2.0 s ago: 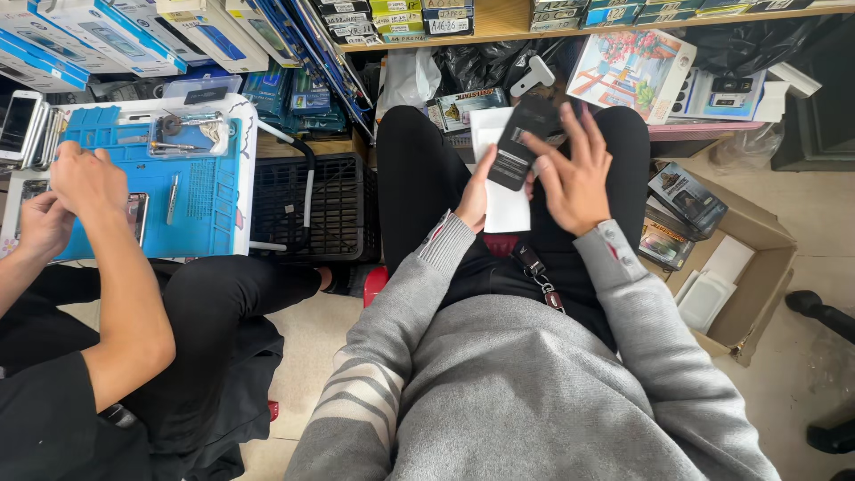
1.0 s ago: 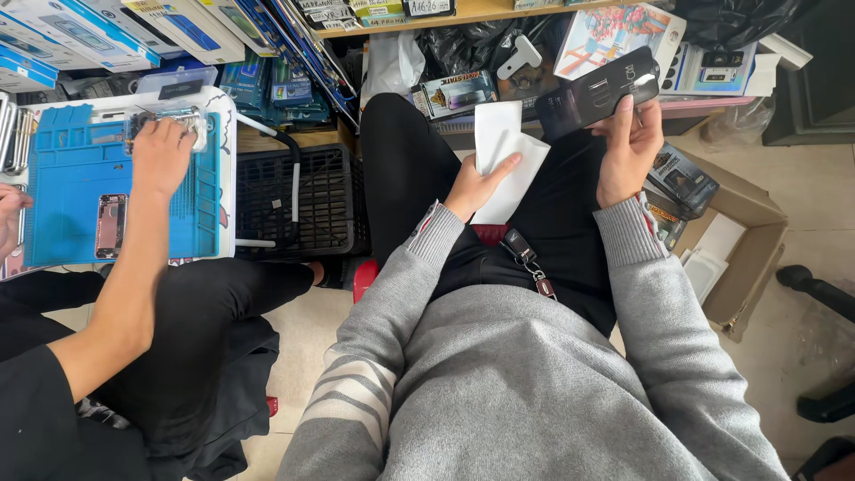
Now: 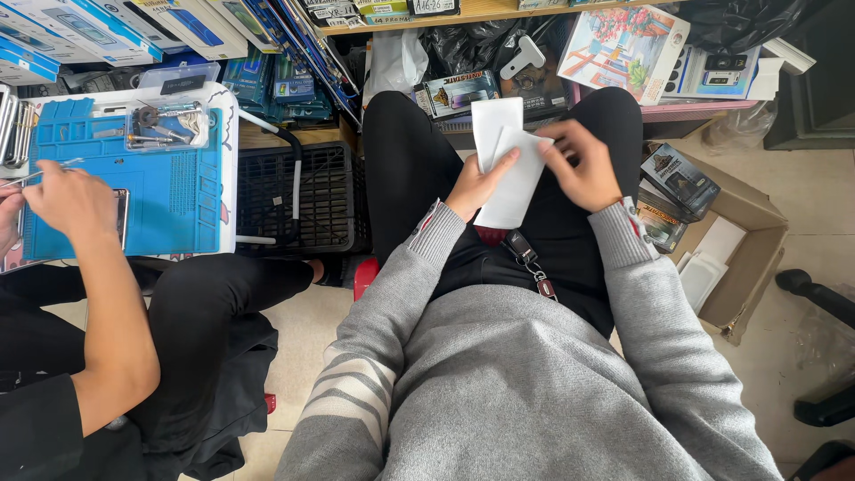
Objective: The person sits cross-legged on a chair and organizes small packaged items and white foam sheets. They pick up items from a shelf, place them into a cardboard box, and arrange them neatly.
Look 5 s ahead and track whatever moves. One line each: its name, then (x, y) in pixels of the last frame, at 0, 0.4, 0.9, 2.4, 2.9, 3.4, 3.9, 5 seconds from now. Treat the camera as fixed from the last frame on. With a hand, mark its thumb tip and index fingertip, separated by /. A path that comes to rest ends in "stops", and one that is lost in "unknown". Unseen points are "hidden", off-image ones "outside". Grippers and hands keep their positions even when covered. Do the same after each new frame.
black glass screen protector: hidden hidden hidden hidden hidden (575, 129) (617, 111) (546, 150)
white foam sleeve: (514, 180) (531, 166) (725, 156) (701, 285) stops
white foam sleeve: (494, 128) (492, 130) (493, 150) (518, 163) (524, 170) (532, 177) (532, 171) (513, 177)
left hand: (526, 152)/(522, 161) (528, 147)/(519, 150) (512, 148)/(519, 145) (525, 170)/(533, 181) (529, 178)/(534, 185) (540, 181)/(537, 199) (538, 173)/(541, 191) (523, 154)/(542, 174)
right hand: (541, 142)/(542, 130) (559, 135)/(566, 127) (754, 147)/(763, 136) (548, 130)/(541, 130) (546, 147)/(544, 151) (603, 110)/(597, 115) (685, 101)/(672, 104) (587, 114)/(580, 120)

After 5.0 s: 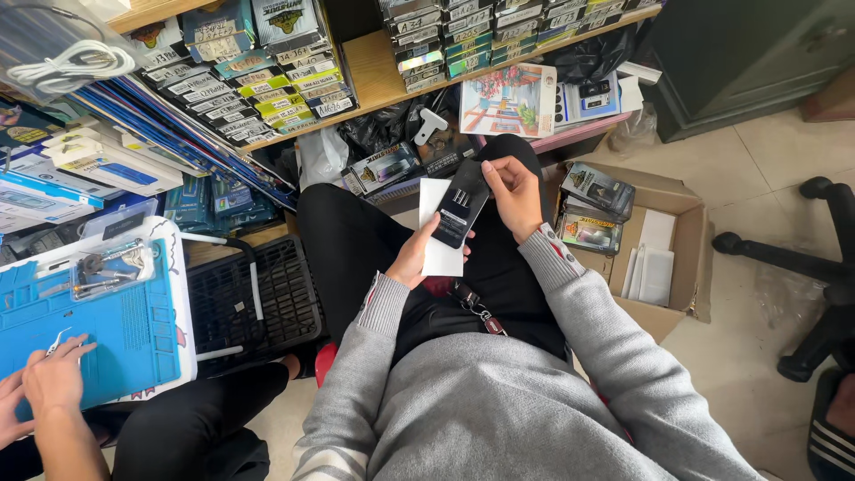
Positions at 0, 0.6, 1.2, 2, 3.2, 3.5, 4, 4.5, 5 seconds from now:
black glass screen protector: (461, 203) (445, 195) (442, 195) (448, 198) (515, 141) (509, 124) (483, 131) hidden hidden
white foam sleeve: (440, 234) (430, 228) (430, 227) (432, 225) (450, 177) (449, 175) (447, 173) (441, 190) (626, 201)
left hand: (441, 212)/(464, 224) (419, 205)/(450, 212) (422, 203)/(451, 209) (428, 208)/(456, 217) (457, 173)/(459, 195) (455, 173)/(462, 191) (451, 170)/(463, 182) (451, 186)/(446, 202) (539, 187)/(546, 163)
right hand: (485, 166)/(482, 171) (471, 175)/(471, 146) (450, 197)/(443, 161) (454, 192)/(448, 155) (531, 138)/(548, 129) (523, 124)/(539, 123) (490, 129)/(512, 102) (461, 160)/(466, 139) (633, 207)/(635, 207)

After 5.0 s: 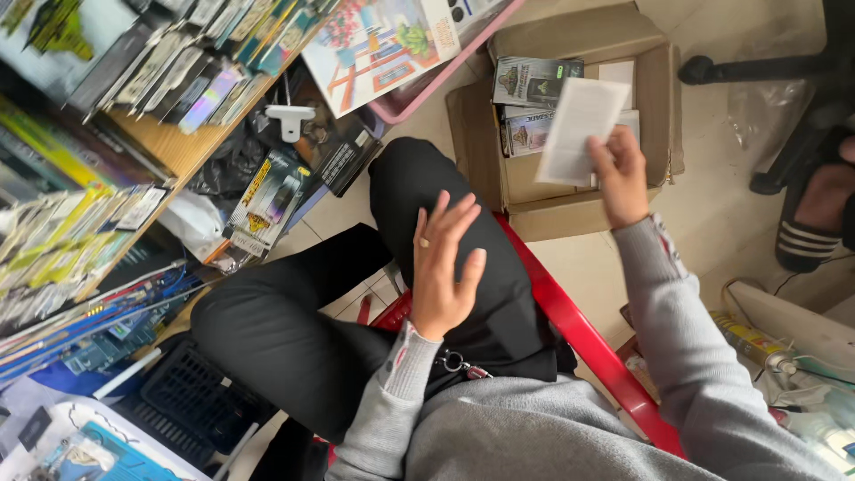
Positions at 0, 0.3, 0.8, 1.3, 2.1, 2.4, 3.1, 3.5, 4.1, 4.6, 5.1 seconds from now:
white foam sleeve: (583, 131) (620, 157) (626, 140) (623, 137) hidden hidden hidden hidden hidden hidden hidden
stack of white foam sleeves: (628, 128) (628, 128) (628, 128) (615, 142) (610, 146) (611, 143) (639, 129) (653, 130) (413, 264) (346, 275) (351, 293)
left hand: (482, 248)/(477, 207) (489, 235)/(487, 203) (489, 228)/(489, 198) (486, 225)/(485, 208) (485, 224)/(484, 207) (484, 225)/(485, 208) (486, 222)/(487, 202) (490, 224)/(494, 200) (363, 297)/(347, 193) (288, 258)/(297, 229) (299, 265)/(316, 231)
right hand: (593, 139)/(595, 135) (631, 154)/(637, 155) (602, 157)/(631, 146) (587, 162)/(638, 146) (584, 162)/(631, 152) (587, 161)/(623, 149) (631, 146)/(645, 137) (641, 132)/(659, 124) (423, 261)/(422, 222) (389, 246)/(392, 259) (380, 257)/(374, 256)

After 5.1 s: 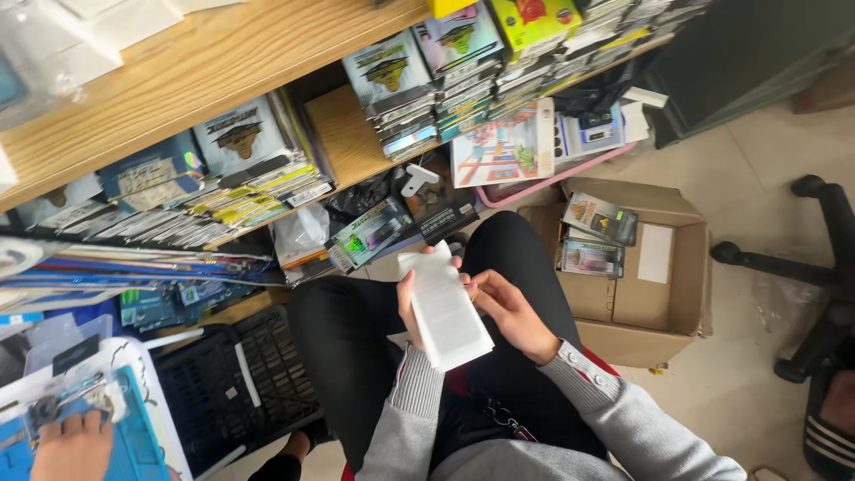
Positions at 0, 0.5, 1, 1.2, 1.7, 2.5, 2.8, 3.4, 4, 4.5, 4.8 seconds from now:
yellow rubber band: hidden (474, 294) (507, 258) (497, 292) (563, 297) (616, 302) (625, 316) (642, 312) (660, 307) stops
left hand: (414, 269)/(431, 251) (436, 286)/(425, 254) (387, 274)/(401, 251) (412, 270)/(426, 254) (432, 276)/(445, 263) (424, 274)/(440, 255) (417, 275)/(435, 258) (425, 276)/(437, 262) stops
right hand: (472, 289)/(464, 288) (473, 288)/(466, 293) (519, 272)/(510, 275) (506, 295)/(501, 293) (796, 226)/(772, 211) (616, 294)/(619, 299) (625, 305)/(626, 310) (648, 308)/(653, 309) (610, 308)/(611, 303) stops

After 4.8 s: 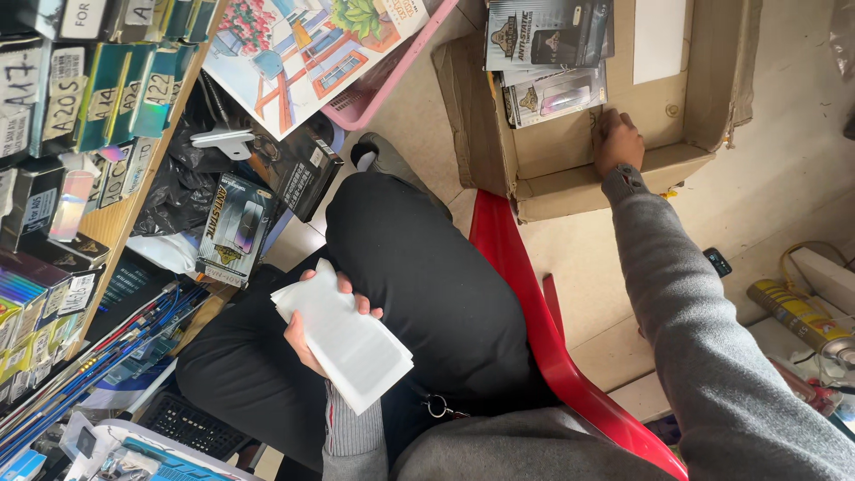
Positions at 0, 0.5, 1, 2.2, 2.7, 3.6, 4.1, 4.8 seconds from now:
stack of white foam sleeves: (343, 335) (347, 336) (339, 360) (211, 432) (190, 426) (176, 440) (170, 446) (164, 434)
anti-static screen protector box: (235, 230) (235, 230) (235, 230) (197, 312) (251, 346) (268, 361) (272, 360) (247, 382)
left hand: (297, 318)/(311, 276) (300, 318)/(317, 276) (286, 341)/(307, 303) (163, 449)/(147, 416) (144, 445)/(129, 410) (147, 452)/(124, 434) (166, 440)/(123, 432) (175, 439)/(147, 412)
right hand: (598, 131)/(604, 129) (601, 125)/(607, 124) (533, 79)/(527, 75) (227, 347)/(137, 328) (272, 402)/(190, 356) (290, 411)/(217, 373) (298, 410)/(222, 368) (269, 411)/(203, 353)

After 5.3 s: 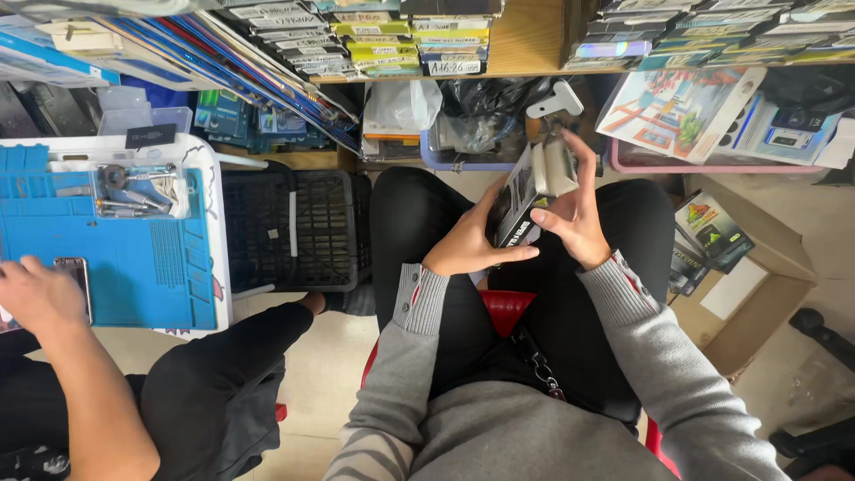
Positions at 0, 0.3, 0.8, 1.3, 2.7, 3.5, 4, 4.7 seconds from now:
anti-static screen protector box: (530, 191) (525, 177) (521, 187) (518, 185) (560, 217) (704, 286) (703, 286) (713, 285)
left hand: (541, 258)/(517, 168) (525, 226)/(484, 158) (510, 227)/(488, 161) (511, 223)/(486, 157) (542, 234)/(534, 178) (678, 343)/(702, 254) (664, 314)/(673, 310) (687, 290)/(700, 241)
right hand: (540, 209)/(579, 136) (596, 181)/(585, 132) (573, 175)/(566, 141) (568, 182)/(551, 143) (609, 233)/(580, 217) (671, 338)/(797, 255) (700, 297)/(746, 273) (727, 290)/(756, 284)

